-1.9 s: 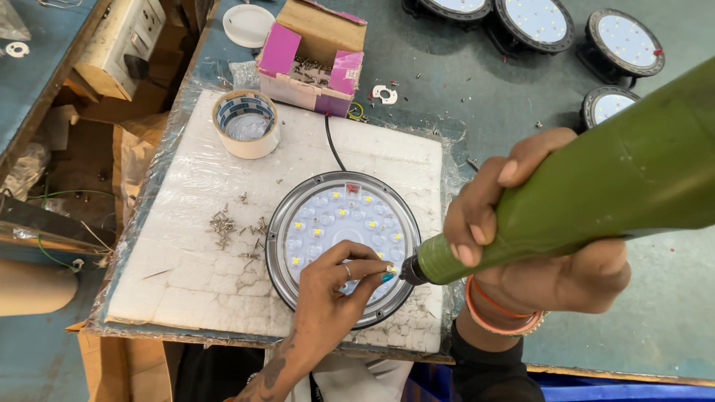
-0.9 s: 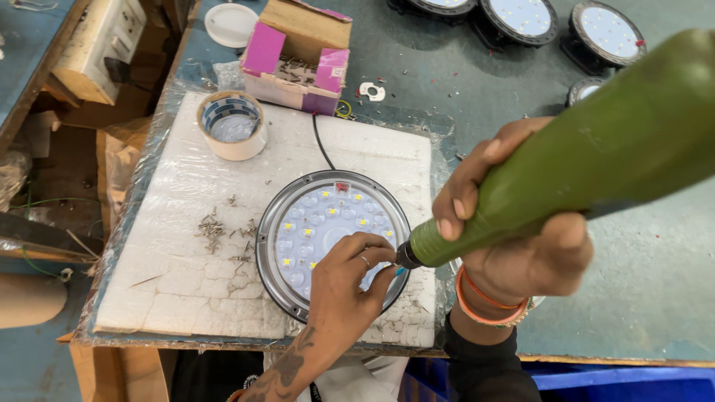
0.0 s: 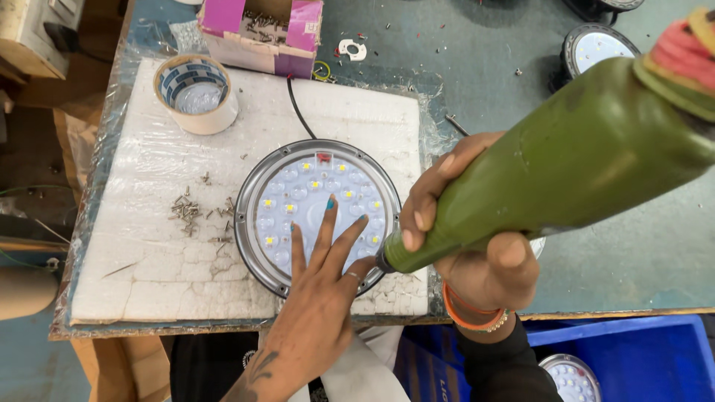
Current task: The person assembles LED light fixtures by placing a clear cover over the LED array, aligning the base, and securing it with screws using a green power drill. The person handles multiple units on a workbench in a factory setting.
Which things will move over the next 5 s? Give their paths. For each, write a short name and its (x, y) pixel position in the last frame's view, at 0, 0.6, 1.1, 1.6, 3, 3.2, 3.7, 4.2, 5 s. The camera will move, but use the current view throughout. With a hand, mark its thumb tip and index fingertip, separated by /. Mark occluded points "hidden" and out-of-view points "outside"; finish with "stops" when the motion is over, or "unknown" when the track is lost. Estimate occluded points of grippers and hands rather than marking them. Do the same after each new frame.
green power drill: (553, 168) (515, 213) (506, 226) (503, 227) (498, 277) (492, 282) (488, 286) (529, 240) (505, 248)
left hand: (335, 311)/(372, 262) (343, 329)/(364, 277) (363, 310)/(368, 273) (337, 295)/(348, 262) (343, 299)/(354, 277) (343, 300)/(353, 277) (342, 300)/(352, 278) (337, 301)/(348, 280) (224, 243)/(230, 235)
right hand: (514, 246)/(454, 169) (475, 279)/(435, 211) (462, 287)/(435, 217) (454, 287)/(430, 216) (464, 334)/(446, 240) (461, 337)/(442, 245) (456, 341)/(437, 250) (536, 307)/(485, 224) (531, 318)/(474, 231)

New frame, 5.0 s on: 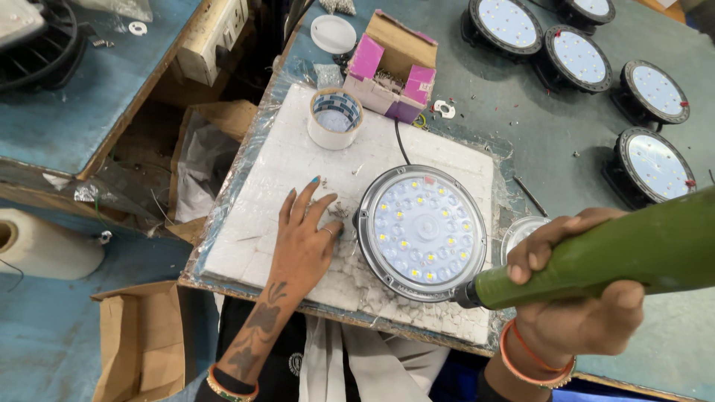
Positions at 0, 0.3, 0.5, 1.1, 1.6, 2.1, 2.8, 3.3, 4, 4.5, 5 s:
green power drill: (609, 257) (605, 250) (611, 245) (590, 238) (599, 241) (585, 235) (554, 246) (542, 253) (537, 257) (540, 272) (621, 248)
small metal screw: hidden hidden (350, 238) (394, 288) (397, 297) (402, 285) (401, 277) hidden hidden hidden hidden
left hand: (331, 237)/(337, 231) (336, 232)/(341, 225) (337, 241)/(338, 228) (384, 290)/(371, 262) (389, 299)/(382, 272) (398, 289)/(392, 266) (401, 295)/(389, 259) (387, 285)/(402, 266) (385, 277)/(410, 257) (388, 275)/(409, 257) (383, 287)/(405, 261)
right hand: (635, 301)/(576, 248) (622, 292)/(566, 241) (628, 295)/(561, 237) (610, 292)/(526, 221) (626, 293)/(533, 225) (568, 281)/(514, 222) (527, 286)/(495, 230) (507, 291)/(484, 235) (512, 292)/(487, 237) (513, 308)/(487, 246) (635, 287)/(573, 235)

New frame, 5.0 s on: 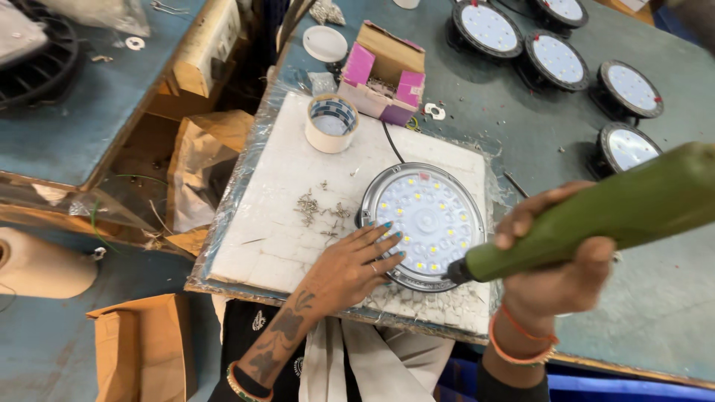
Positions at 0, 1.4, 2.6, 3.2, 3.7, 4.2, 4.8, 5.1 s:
green power drill: (592, 220) (502, 120) (468, 133) (468, 130) (464, 129) (476, 147) stops
left hand: (380, 278)/(400, 252) (353, 214)/(352, 204) (352, 219)/(354, 212) (367, 231)/(371, 206) (367, 230)/(369, 203) (361, 216)/(367, 205) (362, 214)/(371, 205) (355, 219)/(369, 205)
right hand: (604, 252)/(551, 213) (492, 153)/(457, 121) (462, 157)/(437, 126) (453, 149)/(442, 119) (446, 149)/(437, 117) (458, 168)/(447, 135) (465, 162)/(452, 133) (458, 169)/(450, 133)

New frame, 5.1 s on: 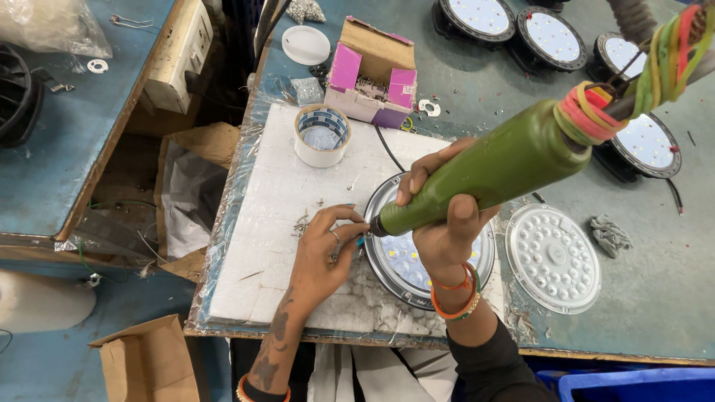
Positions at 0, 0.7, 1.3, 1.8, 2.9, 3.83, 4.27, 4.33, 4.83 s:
green power drill: (486, 171) (479, 187) (508, 172) (487, 195) (558, 149) (513, 125) (527, 134) (530, 132) outside
left hand: (353, 243)/(366, 229) (372, 250)/(363, 216) (374, 249)/(367, 214) (367, 243)/(370, 231) (367, 244)/(370, 232) (345, 242)/(345, 232) (350, 243)/(353, 234) (354, 242)/(357, 233) (361, 242)/(363, 231)
right hand: (467, 204)/(452, 155) (457, 224)/(444, 168) (494, 208)/(468, 167) (533, 212)/(493, 174) (576, 176)/(527, 132) (562, 156)/(528, 114) (572, 155)/(526, 123) (575, 151)/(529, 116) (577, 117)/(572, 111)

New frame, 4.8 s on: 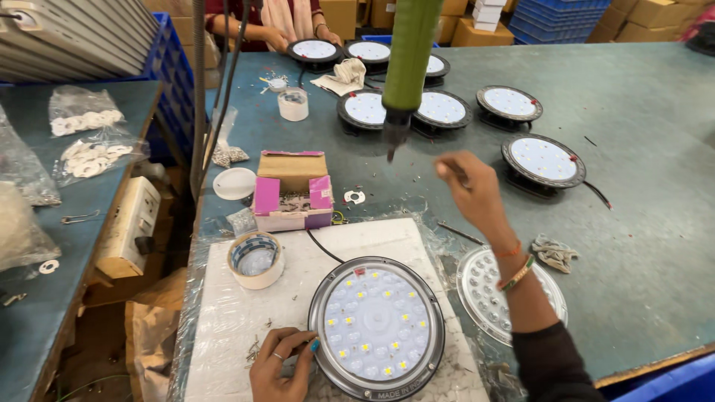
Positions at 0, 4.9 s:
thin dark metal rod: (460, 233) (485, 211)
right hand: (443, 174)/(440, 170) (492, 218)/(492, 213)

